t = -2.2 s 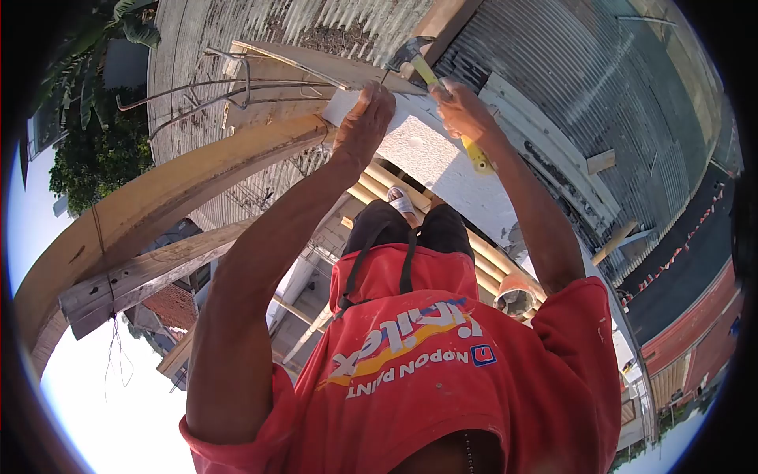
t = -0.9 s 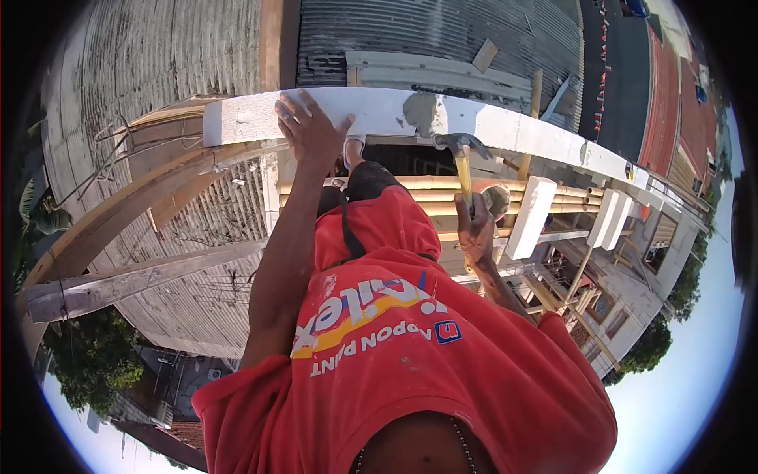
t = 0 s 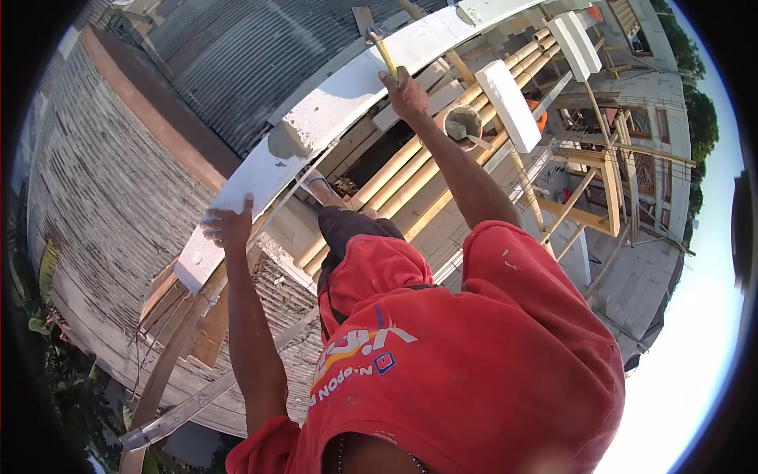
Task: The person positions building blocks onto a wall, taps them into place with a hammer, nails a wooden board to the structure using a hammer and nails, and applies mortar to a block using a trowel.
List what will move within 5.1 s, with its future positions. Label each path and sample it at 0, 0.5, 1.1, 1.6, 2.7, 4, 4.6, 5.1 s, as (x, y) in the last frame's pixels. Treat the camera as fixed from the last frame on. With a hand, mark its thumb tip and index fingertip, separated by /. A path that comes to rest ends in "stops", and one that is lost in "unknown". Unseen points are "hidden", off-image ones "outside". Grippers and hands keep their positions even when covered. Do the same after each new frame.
yellow-handled claw hammer: (386, 58) (396, 54) (518, 88) (521, 153) (480, 123) (616, 174) (616, 133) (618, 110)
orange mortar bucket: (459, 127) (459, 127) (459, 127) (459, 127) (465, 126) (575, 173) (581, 138) (586, 113)
left hand: (251, 196)/(206, 211) (244, 199)/(202, 214) (244, 201)/(206, 207) (240, 205)/(203, 209) (422, 62)/(387, 53) (445, 53)/(432, 61) (563, 37)/(551, 38) outside
right hand: (380, 74)/(395, 80) (388, 73)/(396, 77) (501, 105)/(499, 94) (503, 154)/(504, 166) (469, 124)/(465, 130) (603, 173)/(602, 179) (603, 131)/(602, 135) (609, 113)/(610, 115)

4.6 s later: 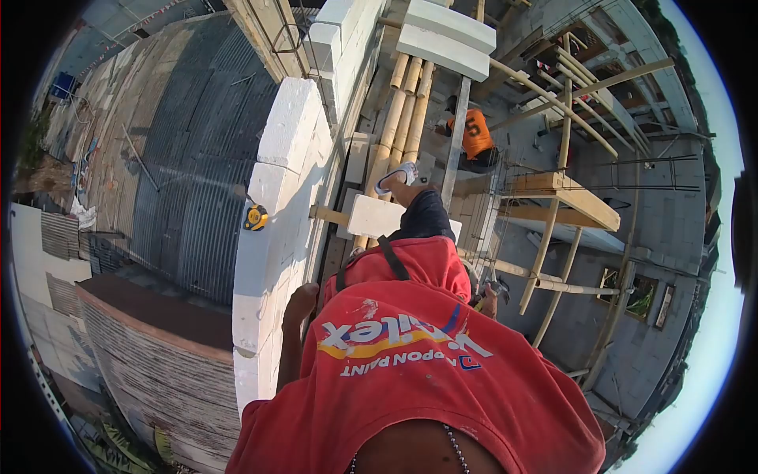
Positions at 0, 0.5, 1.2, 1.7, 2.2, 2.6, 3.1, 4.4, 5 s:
yellow-handled claw hammer: (489, 296) (498, 236) (491, 109) (451, 70) (430, 51) (435, 35) hidden (439, 42) (439, 42)
orange mortar bucket: (467, 280) (475, 210) (467, 106) (430, 66) (417, 56) stops
wooden-handled trowel: (368, 308) (368, 308) (368, 308) (368, 308) (368, 308) (368, 308) (368, 308) (430, 47) (441, 49)
left hand: (317, 283)/(315, 281) (295, 126)/(269, 142) (296, 133)/(276, 152) (294, 136)/(276, 143) (299, 131)/(278, 142) (275, 156)/(263, 172) (267, 153)/(256, 176) (301, 135)/(282, 136) (351, 26)/(339, 21)
right hand: (481, 280)/(480, 290) (498, 216)/(497, 226) (477, 91)/(480, 102) (433, 55)/(438, 65) (412, 42)/(419, 50) (429, 34)/(435, 38) (440, 48)/(442, 47) (449, 51)/(451, 47) (460, 58)/(464, 53)

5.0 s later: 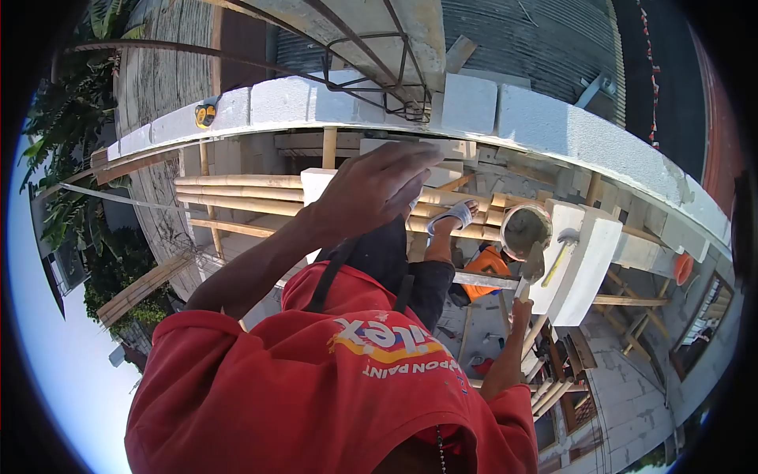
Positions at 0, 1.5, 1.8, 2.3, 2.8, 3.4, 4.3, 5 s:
wooden-handled trowel: (531, 270) (507, 266) (505, 266) (514, 261) (531, 236) (514, 234) (517, 259) (522, 263)
small white building block: (469, 104) (479, 105) (490, 104) (497, 95) (491, 152) (491, 225) (534, 226) (536, 238)
left hand: (420, 181)/(433, 153) (476, 140)/(498, 74) (483, 132)/(515, 71) (485, 115)/(535, 52) (525, 184)/(599, 72) (489, 243)/(496, 201) (520, 234)/(549, 218) (526, 249)/(551, 227)
right hand: (514, 298)/(524, 301) (493, 296)/(504, 297) (494, 291)/(501, 294) (505, 280)/(510, 285) (526, 250)/(533, 249) (510, 247)/(513, 247) (512, 289)/(513, 281) (506, 297)/(521, 292)

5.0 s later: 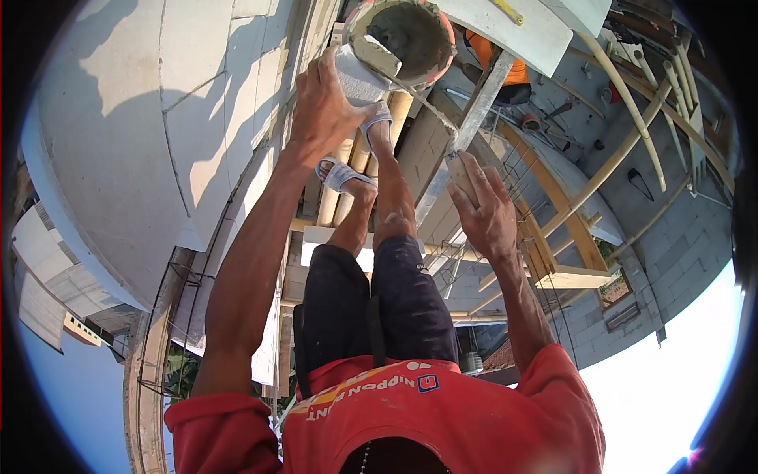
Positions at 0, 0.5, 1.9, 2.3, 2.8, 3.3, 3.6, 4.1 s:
wooden-handled trowel: (420, 101) (421, 70) (422, 73) (418, 98) (433, 100) (414, 57) (417, 71) (431, 73)
small white building block: (364, 73) (361, 81) (332, 96) (358, 79) (352, 97) (322, 110) (304, 120) (299, 102)
left hand: (376, 106)/(333, 47) (371, 121)/(328, 59) (350, 121)/(297, 75) (380, 106)/(325, 59) (369, 125)/(308, 76) (283, 140)/(285, 139) (255, 151)/(283, 154) (248, 132)/(282, 125)
right hand: (456, 189)/(466, 148) (440, 144)/(450, 113) (440, 95)/(438, 84) (439, 172)/(450, 136) (453, 157)/(457, 124) (419, 84)/(423, 66) (417, 88)/(418, 77) (470, 105)/(457, 97)

